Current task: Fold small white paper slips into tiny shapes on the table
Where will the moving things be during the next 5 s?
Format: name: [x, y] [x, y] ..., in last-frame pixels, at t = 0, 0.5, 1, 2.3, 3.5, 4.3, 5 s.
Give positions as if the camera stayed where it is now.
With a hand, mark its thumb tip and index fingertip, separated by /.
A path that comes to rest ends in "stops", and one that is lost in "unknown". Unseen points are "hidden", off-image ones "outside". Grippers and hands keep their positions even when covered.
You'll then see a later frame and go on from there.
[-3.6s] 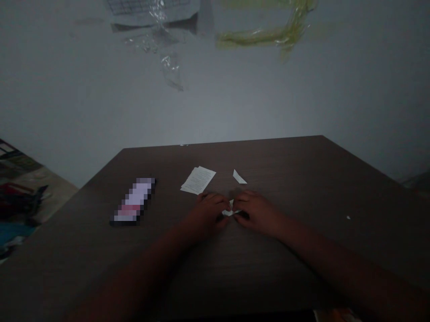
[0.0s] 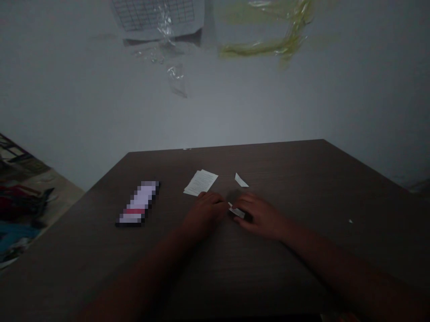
small white folded paper slip: [236, 211] [233, 210] [232, 206] [231, 200] [231, 203] [230, 207] [230, 209]
left hand: [220, 210]/[227, 212] [223, 208]/[230, 214] [218, 205]/[227, 208] [218, 206]/[223, 196] [219, 208]/[229, 203] [219, 215]/[229, 217] [223, 223]/[227, 226]
right hand: [234, 217]/[230, 214] [235, 208]/[233, 213] [236, 204]/[236, 209] [237, 206]/[235, 210] [237, 208]/[231, 208] [241, 212]/[236, 217] [237, 214]/[235, 218]

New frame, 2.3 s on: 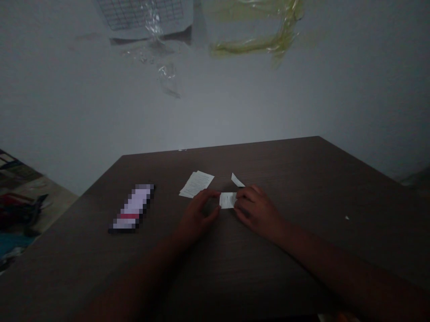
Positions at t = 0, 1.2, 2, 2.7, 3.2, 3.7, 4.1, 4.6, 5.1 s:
small white folded paper slip: [228, 200] [228, 204] [228, 207] [228, 209] [227, 210] [227, 205] stops
left hand: [215, 207]/[220, 197] [216, 210]/[226, 204] [216, 217]/[227, 218] [221, 224]/[225, 227] [222, 228]/[226, 229] [220, 222]/[226, 221] [218, 224]/[224, 222] stops
right hand: [234, 206]/[232, 210] [234, 208]/[229, 209] [239, 212]/[234, 217] [235, 214]/[233, 219] [234, 212]/[231, 215] [235, 213]/[228, 212] [231, 221]/[226, 208] stops

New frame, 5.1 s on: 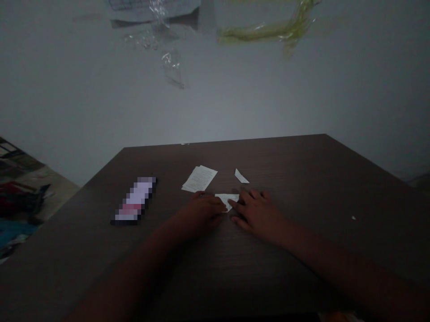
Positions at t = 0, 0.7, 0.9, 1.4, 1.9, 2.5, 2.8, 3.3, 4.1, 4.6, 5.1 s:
left hand: [218, 217]/[226, 216] [219, 219]/[227, 217] [219, 221]/[228, 217] [217, 221]/[226, 217] [217, 222]/[227, 216] [219, 222]/[227, 217] [223, 227]/[233, 220] [217, 213]/[227, 208] [226, 213]/[231, 206] [223, 211]/[230, 206] [223, 211]/[233, 208]
right hand: [232, 217]/[227, 202] [237, 219]/[227, 204] [236, 219]/[227, 205] [236, 220]/[227, 209] [233, 216]/[231, 214] [245, 200]/[245, 204] [241, 207]/[237, 210] [235, 208]/[236, 210] [235, 207]/[231, 209] [238, 205]/[237, 207] [241, 200]/[239, 202]

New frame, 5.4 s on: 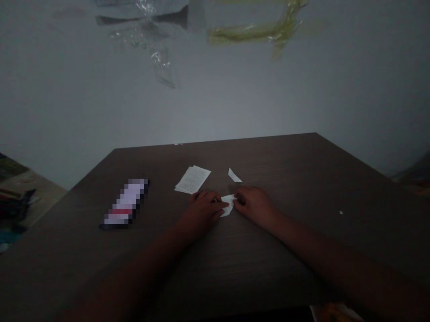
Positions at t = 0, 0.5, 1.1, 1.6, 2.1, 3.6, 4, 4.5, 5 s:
left hand: [217, 211]/[227, 208] [217, 213]/[228, 207] [215, 216]/[224, 207] [206, 220]/[221, 213] [213, 222]/[220, 215] [204, 211]/[220, 213] [204, 217]/[217, 221] [214, 210]/[216, 213] [213, 209]/[217, 210]
right hand: [234, 201]/[232, 201] [233, 204]/[229, 205] [229, 211]/[228, 214] [232, 219]/[230, 225] [231, 221]/[230, 226] [230, 221]/[223, 223] [230, 222]/[220, 221] [230, 217]/[221, 217] [232, 220]/[225, 223]

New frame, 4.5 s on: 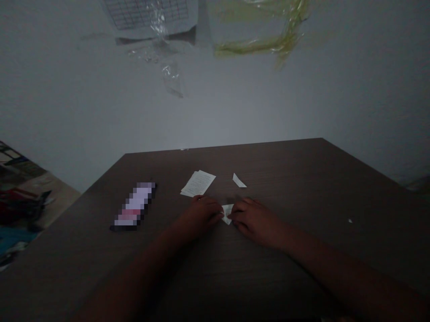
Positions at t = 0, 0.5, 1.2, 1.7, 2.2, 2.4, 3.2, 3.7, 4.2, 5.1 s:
left hand: [219, 215]/[221, 219] [218, 215]/[221, 215] [223, 223]/[225, 216] [222, 221]/[226, 215] [221, 220]/[226, 214] [222, 220]/[227, 214] [222, 219]/[226, 215] [221, 219]/[228, 215] [219, 216]/[225, 215] [222, 221]/[230, 217]
right hand: [235, 223]/[226, 223] [237, 226]/[230, 229] [235, 224]/[225, 219] [234, 229]/[227, 218] [233, 232]/[227, 221] [234, 233]/[227, 220] [238, 231]/[229, 228] [237, 230]/[221, 221] stops

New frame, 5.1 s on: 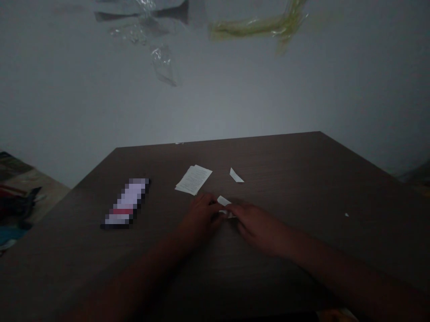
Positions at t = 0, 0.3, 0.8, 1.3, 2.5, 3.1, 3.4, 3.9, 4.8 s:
small white folded paper slip: [224, 206] [230, 217] [226, 220] [227, 222] [233, 222] [232, 222] [233, 221] [228, 220] [227, 217]
left hand: [219, 216]/[226, 212] [213, 215]/[227, 215] [213, 217]/[224, 216] [214, 218]/[225, 220] [219, 231]/[226, 225] [218, 230]/[227, 225] [219, 230]/[228, 224] [221, 223]/[226, 227] [218, 211]/[223, 213]
right hand: [234, 222]/[218, 215] [239, 207]/[225, 207] [238, 219]/[230, 225] [236, 221]/[230, 226] [229, 208]/[232, 211] [245, 221]/[245, 220] [247, 225]/[245, 220] [234, 226]/[231, 226] [233, 210]/[232, 213]

